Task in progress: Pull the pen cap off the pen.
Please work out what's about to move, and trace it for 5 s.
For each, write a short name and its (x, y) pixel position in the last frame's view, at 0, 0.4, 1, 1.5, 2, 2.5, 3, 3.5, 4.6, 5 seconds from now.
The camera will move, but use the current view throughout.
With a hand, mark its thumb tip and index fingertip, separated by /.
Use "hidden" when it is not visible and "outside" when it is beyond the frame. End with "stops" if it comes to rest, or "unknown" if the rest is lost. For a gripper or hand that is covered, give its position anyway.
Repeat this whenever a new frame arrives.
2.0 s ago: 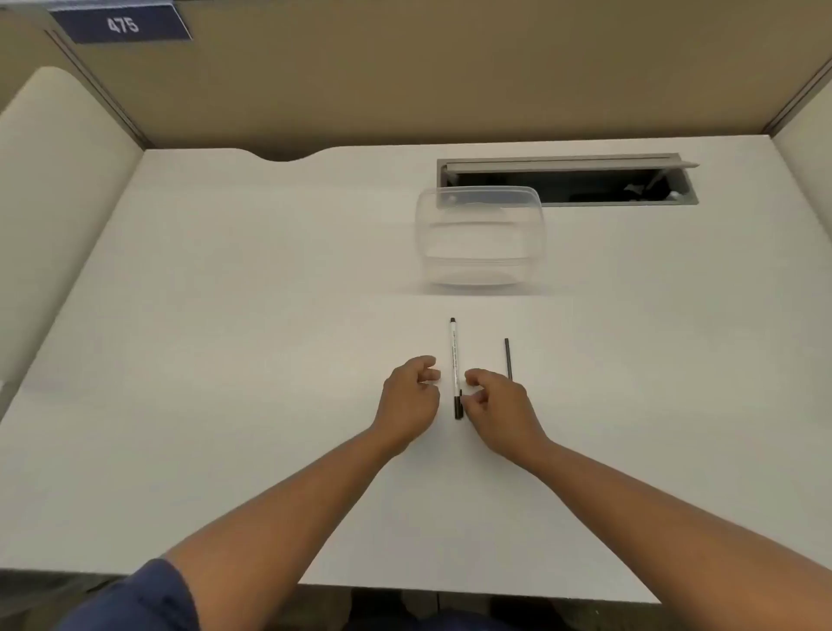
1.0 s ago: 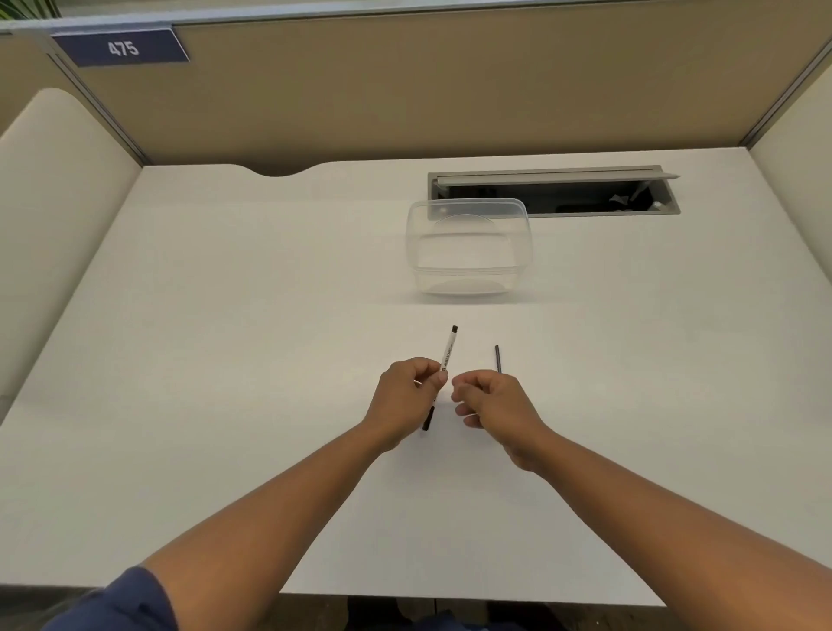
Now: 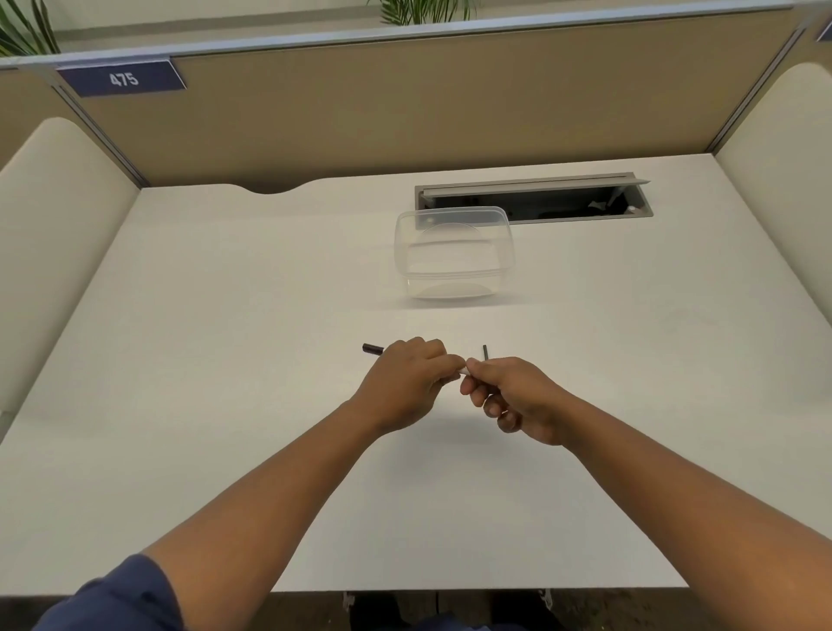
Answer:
white pen with black cap: (419, 362) (418, 353) (420, 347) (420, 341) (420, 334) (413, 332) (423, 338) (424, 337) (418, 351) (416, 361)
left hand: (451, 369)/(457, 367) (445, 362)/(456, 362) (444, 358)/(458, 356) (451, 353)/(457, 357) (455, 350)/(459, 356) (432, 340)/(451, 347) (455, 354)/(460, 359) (461, 352)/(462, 369) (467, 370)/(455, 377) (468, 377)/(450, 383)
right hand: (469, 361)/(468, 391) (470, 373)/(471, 388) (474, 374)/(483, 395) (473, 366)/(500, 385) (478, 357)/(487, 385) (471, 362)/(472, 377) (478, 358)/(486, 384) (481, 356)/(495, 374) (478, 370)/(481, 391) (479, 377)/(481, 403)

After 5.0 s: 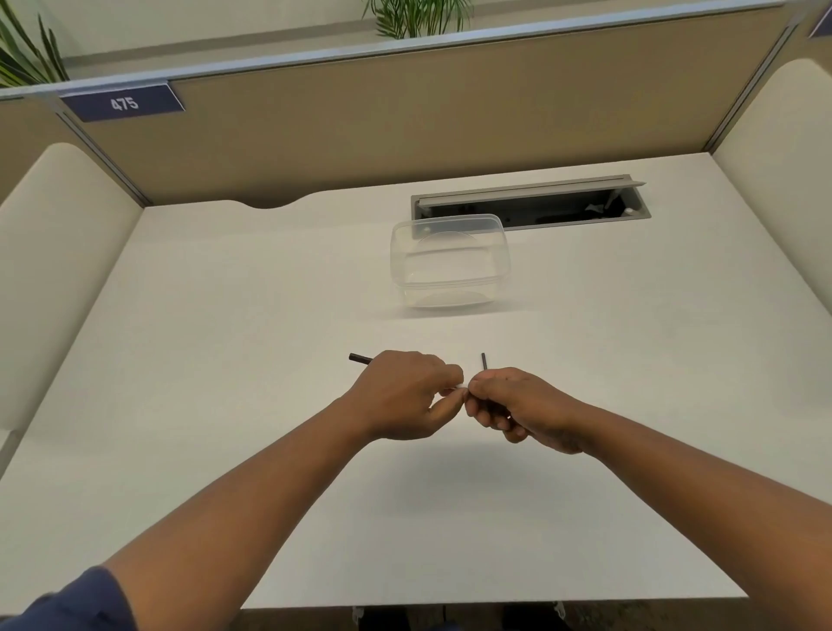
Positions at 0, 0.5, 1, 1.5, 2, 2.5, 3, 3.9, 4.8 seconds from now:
white pen with black cap: (410, 373) (413, 371) (448, 384) (452, 378) (456, 401) (458, 403) (461, 397) (465, 387) (417, 376)
left hand: (462, 388)/(444, 394) (466, 369)/(448, 389) (456, 333)/(476, 350) (439, 370)/(448, 366) (437, 398)/(443, 414) (447, 400)/(429, 414) (455, 391)/(448, 410) (455, 359)/(460, 361) (461, 378)/(470, 380)
right hand: (474, 387)/(475, 414) (479, 381)/(475, 398) (448, 388)/(457, 372) (463, 384)/(467, 393) (464, 395)/(478, 414) (463, 400)/(491, 418) (467, 396)/(491, 419) (463, 386)/(469, 410) (476, 368)/(474, 398)

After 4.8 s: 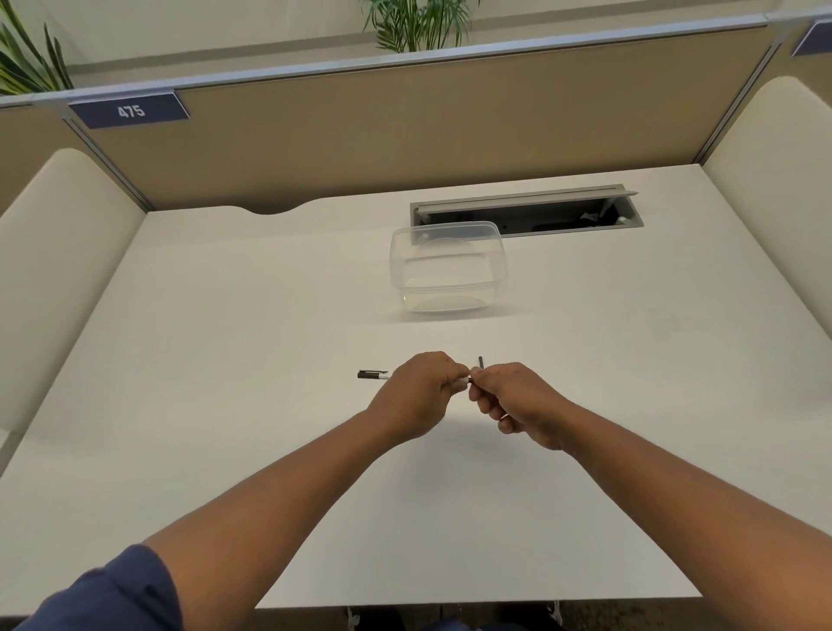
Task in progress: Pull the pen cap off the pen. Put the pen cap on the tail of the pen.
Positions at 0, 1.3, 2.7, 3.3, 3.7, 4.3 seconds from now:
left hand: (459, 380)/(467, 382) (468, 368)/(458, 381) (469, 386)/(470, 400) (472, 381)/(477, 391) (471, 389)/(475, 405) (447, 369)/(461, 370)
right hand: (473, 370)/(472, 398) (482, 371)/(492, 394) (480, 378)/(487, 408) (481, 377)/(494, 409) (485, 390)/(491, 407) (511, 387)/(501, 386)

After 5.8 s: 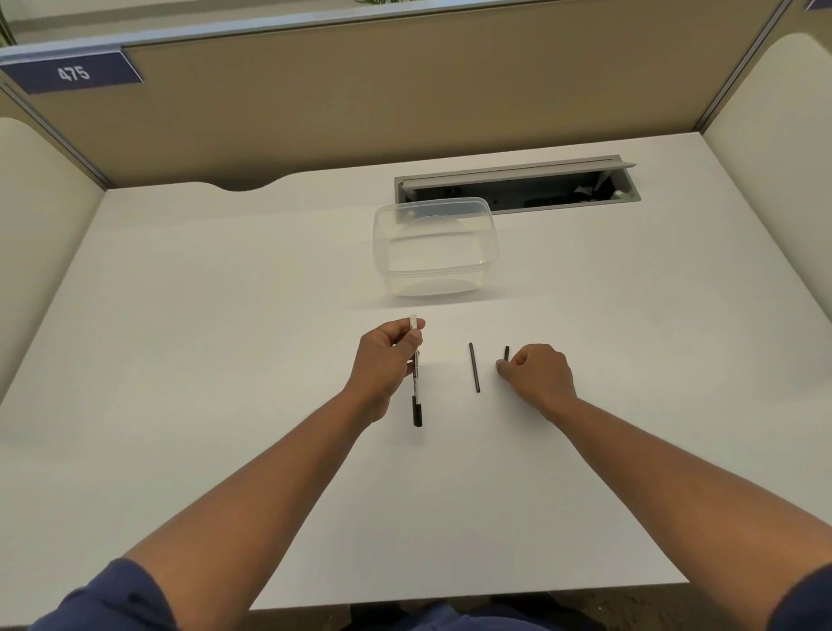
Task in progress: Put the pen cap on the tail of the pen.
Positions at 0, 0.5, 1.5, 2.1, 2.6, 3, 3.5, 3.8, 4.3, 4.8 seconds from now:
white pen with black cap: (416, 371) (415, 373) (449, 348) (456, 337) (455, 343) (461, 349) (463, 351) (464, 355) (468, 344) (471, 340)
left hand: (416, 332)/(423, 323) (413, 334)/(421, 326) (450, 378)/(444, 368) (409, 372)/(406, 352) stops
right hand: (505, 367)/(518, 379) (503, 361)/(512, 373) (445, 351)/(450, 355) (456, 344)/(459, 340) (452, 346)/(455, 345) (457, 351)/(463, 354) (460, 355)/(466, 359) (461, 354)/(468, 358) (461, 340)/(470, 348) (466, 336)/(470, 340)

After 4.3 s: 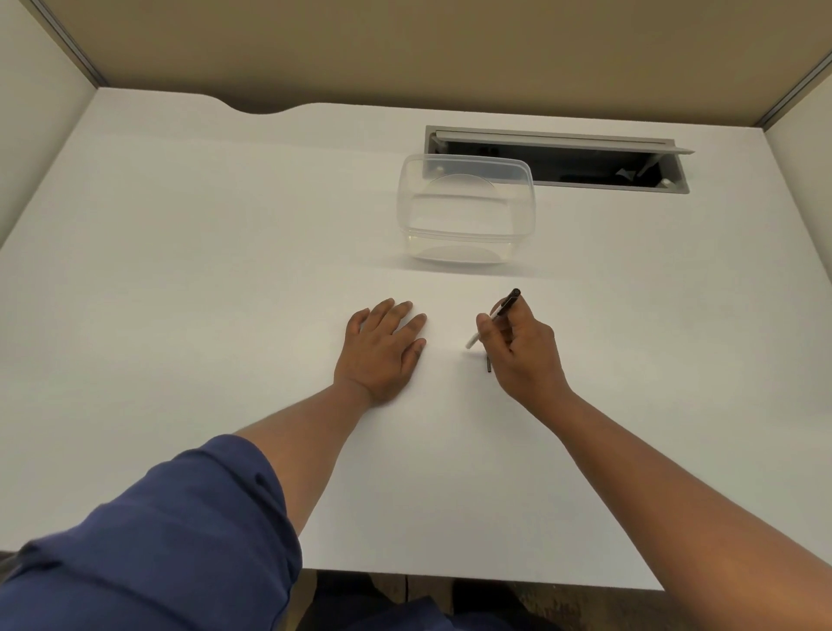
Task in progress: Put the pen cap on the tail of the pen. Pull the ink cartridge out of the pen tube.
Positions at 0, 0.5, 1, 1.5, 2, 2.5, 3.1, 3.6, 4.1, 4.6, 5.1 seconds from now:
white pen with black cap: (493, 320) (496, 316) (487, 331) (491, 320) (484, 317) (469, 327) (414, 315) (421, 326) (419, 344) (412, 349) (399, 349)
thin dark ink cartridge: hidden hidden hidden (465, 348) (464, 350) hidden hidden hidden (474, 353) (486, 358) (494, 350)
left hand: (414, 341)/(415, 318) (413, 341)/(415, 318) (414, 341)/(415, 318) (415, 340)/(416, 317) (450, 355)/(445, 326) (466, 351)/(477, 354) (450, 341)/(450, 333) (453, 349)/(444, 355) (439, 358)/(450, 346) (433, 353)/(447, 349) (421, 351)/(432, 348)
right hand: (486, 315)/(494, 326) (491, 311)/(494, 317) (485, 331)/(490, 336) (487, 317)/(494, 320) (477, 315)/(488, 318) (467, 325)/(473, 328) (460, 355)/(465, 348) (465, 358)/(467, 364) (475, 351)/(481, 365) (478, 359)/(473, 359) (507, 352)/(503, 355)

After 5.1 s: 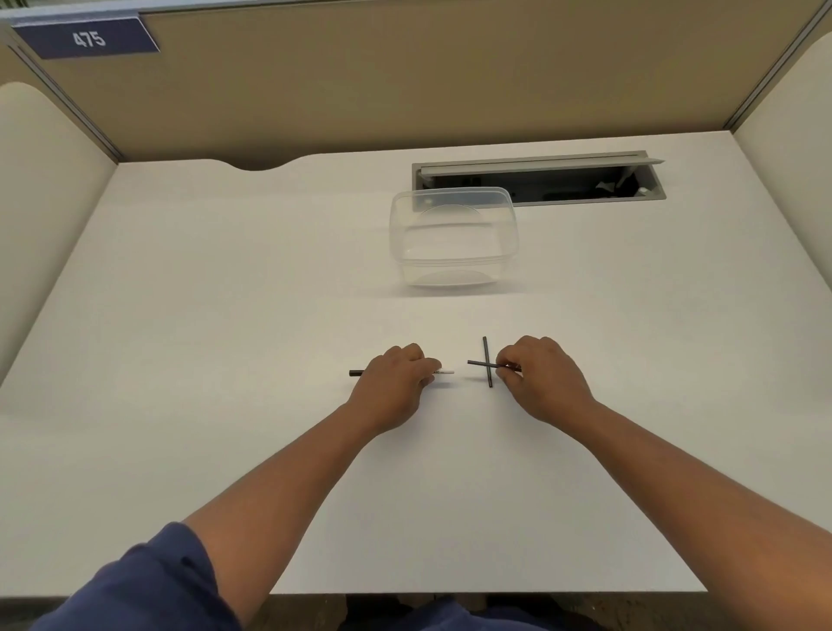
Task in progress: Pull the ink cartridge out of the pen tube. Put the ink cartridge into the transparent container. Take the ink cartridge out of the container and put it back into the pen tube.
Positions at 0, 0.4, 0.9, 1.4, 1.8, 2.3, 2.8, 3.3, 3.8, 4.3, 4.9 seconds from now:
white pen with black cap: (402, 372) (403, 359) (410, 329) (410, 327) (408, 325) (401, 339) (401, 365) (402, 377) (403, 380) (410, 375) (417, 377)
thin dark ink cartridge: (495, 366) (479, 304) (455, 249) (455, 265) (453, 281) (453, 281) (453, 281) hidden hidden hidden hidden
thin dark ink cartridge: (487, 362) (487, 362) (487, 362) (487, 362) (487, 362) (487, 362) (487, 361) (480, 368) (477, 361) (493, 332) (479, 340)
left hand: (423, 372)/(434, 369) (425, 357)/(436, 353) (428, 328)/(440, 324) (425, 326)/(439, 319) (424, 323)/(438, 318) (425, 337)/(437, 333) (425, 364)/(438, 360) (426, 375)/(440, 372) (428, 371)/(435, 380) (436, 364)/(448, 363) (441, 362)/(452, 363)
right hand: (503, 366)/(500, 369) (488, 299)/(482, 302) (464, 234)/(458, 241) (466, 256)/(458, 258) (455, 238)/(453, 237) (477, 281)/(473, 279) (491, 363)/(493, 363) (496, 376)/(493, 371) (479, 374)/(476, 371) (477, 344)/(487, 336) (466, 350)/(469, 339)

